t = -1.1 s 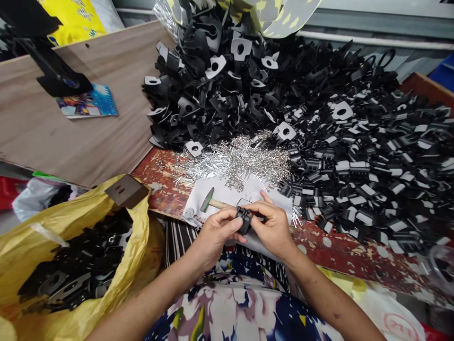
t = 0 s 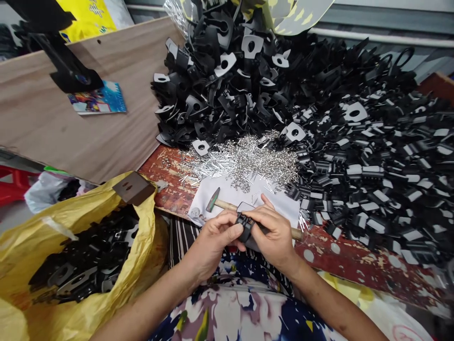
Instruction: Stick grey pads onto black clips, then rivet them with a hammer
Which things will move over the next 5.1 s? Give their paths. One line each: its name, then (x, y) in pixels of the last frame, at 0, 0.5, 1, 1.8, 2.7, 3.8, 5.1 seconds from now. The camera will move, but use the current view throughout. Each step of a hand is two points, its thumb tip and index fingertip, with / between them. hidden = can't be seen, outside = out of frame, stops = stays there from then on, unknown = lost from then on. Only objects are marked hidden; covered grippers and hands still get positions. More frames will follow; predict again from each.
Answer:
black clip plate with hole: (245, 217) (242, 217) (232, 209) (229, 210) (230, 201) (235, 208) (220, 237)
small black clip jaw: (245, 227) (240, 227) (229, 219) (223, 222) (231, 217) (221, 217) (207, 230)
left hand: (246, 227)/(247, 232) (241, 226)/(244, 230) (230, 221)/(230, 224) (226, 223)/(223, 228) (241, 222)/(233, 224) (219, 209)/(223, 214) (214, 235)/(205, 219)
right hand: (251, 219)/(240, 218) (251, 222)/(236, 217) (249, 197)/(233, 198) (261, 188)/(260, 192) (252, 215)/(249, 204) (274, 187)/(261, 190) (231, 225)/(224, 222)

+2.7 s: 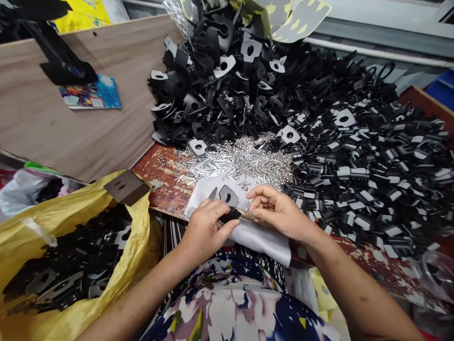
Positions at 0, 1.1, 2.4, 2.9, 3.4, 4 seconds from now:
wooden-handled hammer: (245, 214) (245, 214) (245, 214) (249, 214) (241, 223) (242, 210)
black clip plate with hole: (228, 200) (234, 206) (219, 235) (211, 230) (210, 231) (31, 228)
small black clip jaw: (230, 215) (220, 215) (206, 228) hidden hidden hidden
left hand: (239, 220)/(232, 223) (219, 207)/(222, 212) (213, 233)/(204, 217) (204, 216)/(210, 221) (196, 214)/(207, 219) (58, 231)/(54, 243)
right hand: (251, 213)/(248, 202) (271, 186)/(259, 189) (230, 223)/(222, 220) (265, 225)/(255, 211) (264, 235)/(250, 217) (252, 219)/(248, 209)

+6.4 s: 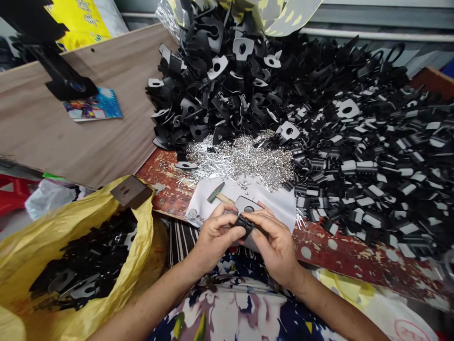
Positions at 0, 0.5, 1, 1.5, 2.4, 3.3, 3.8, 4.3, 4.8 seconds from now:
wooden-handled hammer: (231, 204) (231, 204) (231, 204) (231, 204) (231, 204) (231, 204) (231, 204) (247, 214) (230, 226)
black clip plate with hole: (246, 210) (232, 218) (241, 210) (239, 213) (226, 205) (225, 203) (228, 207) (208, 232) (208, 236)
small black clip jaw: (245, 224) (226, 225) (243, 221) (233, 227) (212, 216) (215, 221) (217, 216) hidden hidden
left hand: (247, 230)/(244, 234) (226, 228)/(227, 231) (245, 219)/(239, 230) (242, 228)/(233, 240) (204, 199)/(217, 212) (218, 204)/(217, 211) (226, 216)/(221, 219) (193, 218)/(198, 221) (194, 217)/(206, 222)
right hand: (253, 228)/(239, 216) (248, 188)/(247, 192) (253, 211)/(247, 214) (253, 228)/(244, 226) (256, 209)/(248, 207) (221, 221)/(216, 232) (227, 224)/(218, 227) (255, 220)/(257, 218) (257, 234)/(236, 218)

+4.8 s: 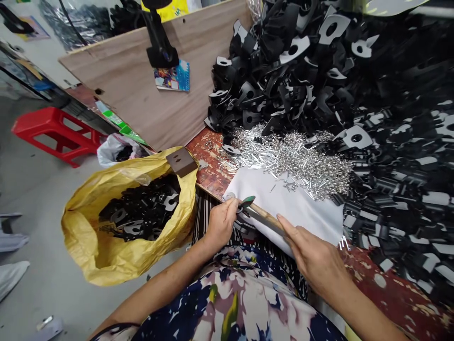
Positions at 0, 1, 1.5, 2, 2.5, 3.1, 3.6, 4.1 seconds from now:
wooden-handled hammer: (275, 223) (285, 207) (293, 211) (303, 217) stops
black clip plate with hole: (231, 150) (231, 150) (231, 143) (246, 180) (245, 164) (268, 172) (260, 179) (269, 188)
small black clip jaw: hidden hidden hidden hidden (402, 212) (321, 214) (329, 210) (308, 198)
left hand: (236, 201)/(243, 209) (210, 157)/(208, 152) (234, 136)/(231, 134) (249, 180)/(240, 167) (251, 181)/(242, 172) (263, 154)/(263, 171) (248, 170)/(246, 175) (267, 189)/(277, 188)
right hand: (302, 240)/(285, 217) (289, 221)/(283, 205) (291, 224)/(289, 208) (386, 214)/(385, 204) (390, 208)/(393, 201) (323, 219)/(315, 209) (336, 215)/(321, 206) (306, 200)/(302, 196)

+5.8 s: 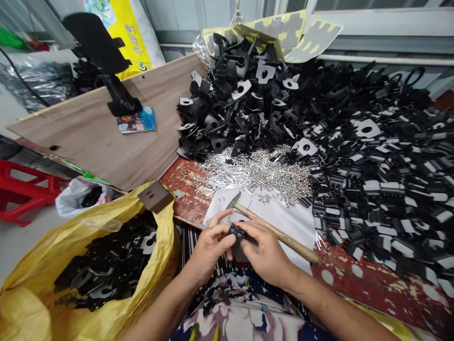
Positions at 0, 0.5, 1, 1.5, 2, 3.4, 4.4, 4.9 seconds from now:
wooden-handled hammer: (271, 230) (271, 230) (271, 230) (271, 230) (271, 230) (265, 226) (259, 224) (268, 236)
black clip plate with hole: (238, 237) (197, 221) (226, 240) (234, 225) (239, 215) (221, 247) hidden hidden
small black clip jaw: (237, 233) (194, 234) (208, 234) (224, 234) (228, 227) hidden hidden hidden
left hand: (238, 237)/(239, 240) (197, 236)/(195, 238) (232, 267)/(224, 280) (226, 234)/(224, 242) (225, 217)/(235, 226) (214, 227)/(218, 231) unknown
right hand: (244, 240)/(229, 228) (219, 196)/(220, 202) (232, 267)/(237, 272) (245, 205)/(246, 209) (251, 226)/(248, 228) (277, 236)/(280, 233) (269, 235)/(261, 228) (322, 143)/(322, 133)

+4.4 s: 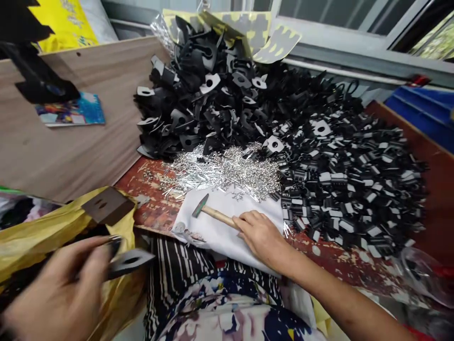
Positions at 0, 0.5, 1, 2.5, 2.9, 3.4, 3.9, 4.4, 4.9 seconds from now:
wooden-handled hammer: (231, 222) (240, 233) stops
black clip plate with hole: (274, 144) (278, 140) (231, 219) (231, 227) (235, 226) (227, 225) (226, 228) (208, 217) (221, 223)
small black clip jaw: hidden hidden hidden (273, 202) (236, 236) (227, 235) (224, 241) (204, 230) (218, 233)
right hand: (241, 232)/(233, 225) (286, 140)/(285, 131) (251, 208)/(241, 200) (273, 206)/(265, 199) (242, 225)/(229, 222) (235, 227)/(224, 223) (235, 238)/(217, 227) (244, 221)/(227, 215) (249, 189)/(250, 195)

